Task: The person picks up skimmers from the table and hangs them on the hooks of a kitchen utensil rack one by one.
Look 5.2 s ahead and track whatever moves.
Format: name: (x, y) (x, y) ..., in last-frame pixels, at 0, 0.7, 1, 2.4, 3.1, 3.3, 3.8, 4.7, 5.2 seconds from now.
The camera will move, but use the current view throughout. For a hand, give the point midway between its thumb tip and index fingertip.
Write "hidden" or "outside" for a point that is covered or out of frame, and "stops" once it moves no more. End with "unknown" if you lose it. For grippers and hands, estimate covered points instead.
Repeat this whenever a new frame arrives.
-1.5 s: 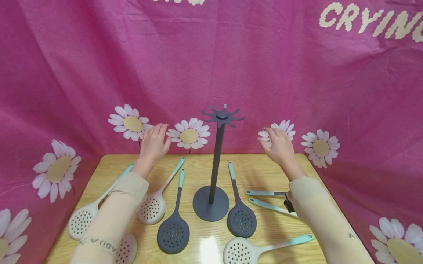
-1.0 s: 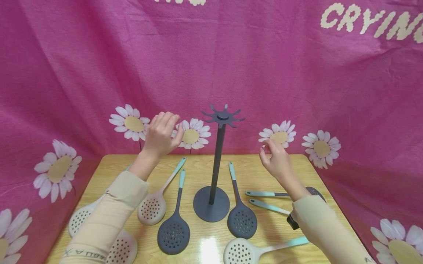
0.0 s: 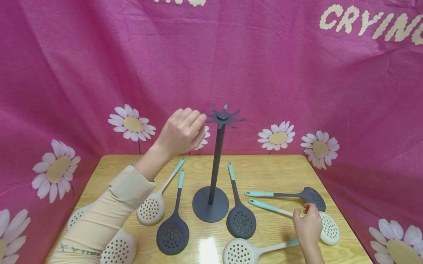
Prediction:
white skimmer with mint handle: (256, 252) (256, 252) (256, 252) (257, 252) (262, 244) (267, 238) (268, 210) (264, 159) (252, 157)
right hand: (300, 205) (302, 227) (303, 231) (306, 229) (307, 199) (307, 186) (302, 153) (273, 115) (252, 115)

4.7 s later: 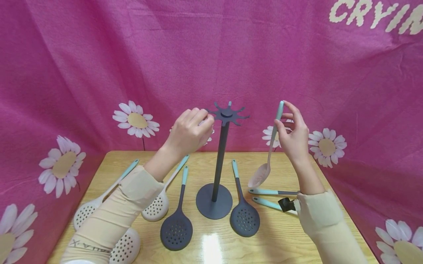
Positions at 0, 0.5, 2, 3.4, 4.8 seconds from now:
white skimmer with mint handle: (269, 158) (257, 155) (235, 160) stops
right hand: (279, 112) (257, 112) (242, 116) (253, 134) (239, 180)

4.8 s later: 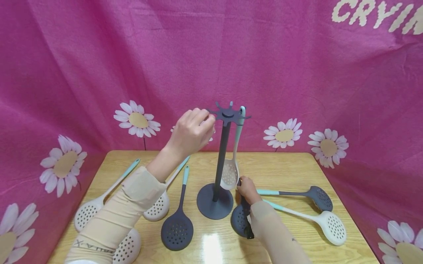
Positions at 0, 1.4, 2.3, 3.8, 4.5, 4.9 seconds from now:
dark gray skimmer with mint handle: (242, 205) (251, 196) (258, 176) (257, 171) (251, 172) (244, 173)
right hand: (240, 181) (248, 172) (258, 152) (256, 156) (250, 157) (244, 157)

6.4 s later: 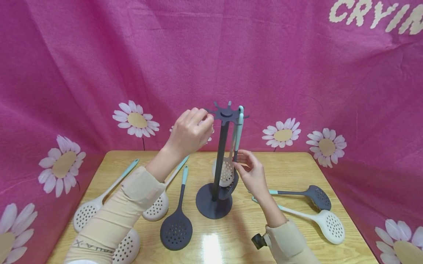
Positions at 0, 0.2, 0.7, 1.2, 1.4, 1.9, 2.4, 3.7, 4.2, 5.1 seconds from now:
white skimmer with mint handle: (314, 218) (314, 218) (314, 218) (314, 218) (314, 218) (314, 218) (314, 218) (312, 211) (308, 202) (273, 189)
right hand: (236, 157) (237, 157) (256, 153) (266, 170) (271, 178) (271, 202) (272, 202) (275, 189) (278, 170) (268, 152)

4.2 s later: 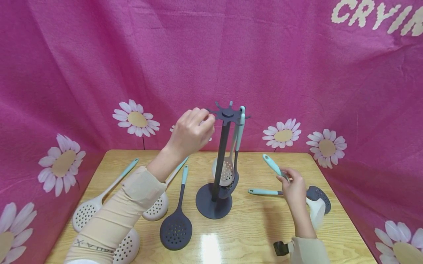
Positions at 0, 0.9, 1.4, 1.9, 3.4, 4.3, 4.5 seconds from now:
white skimmer with mint handle: (309, 203) (275, 191) (258, 187) (249, 184) (236, 177) (233, 174) (233, 174)
right hand: (278, 170) (269, 153) (254, 150) (246, 151) (236, 149) stops

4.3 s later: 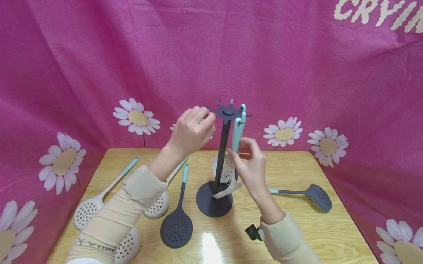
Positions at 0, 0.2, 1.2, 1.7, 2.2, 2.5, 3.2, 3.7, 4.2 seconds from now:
left hand: (214, 119) (214, 119) (206, 142) (208, 175) (205, 187) (205, 189) (206, 190) (206, 192) (207, 196)
right hand: (235, 146) (235, 146) (253, 162) (241, 184) (231, 199) (227, 199) (228, 198) (228, 197) (228, 193)

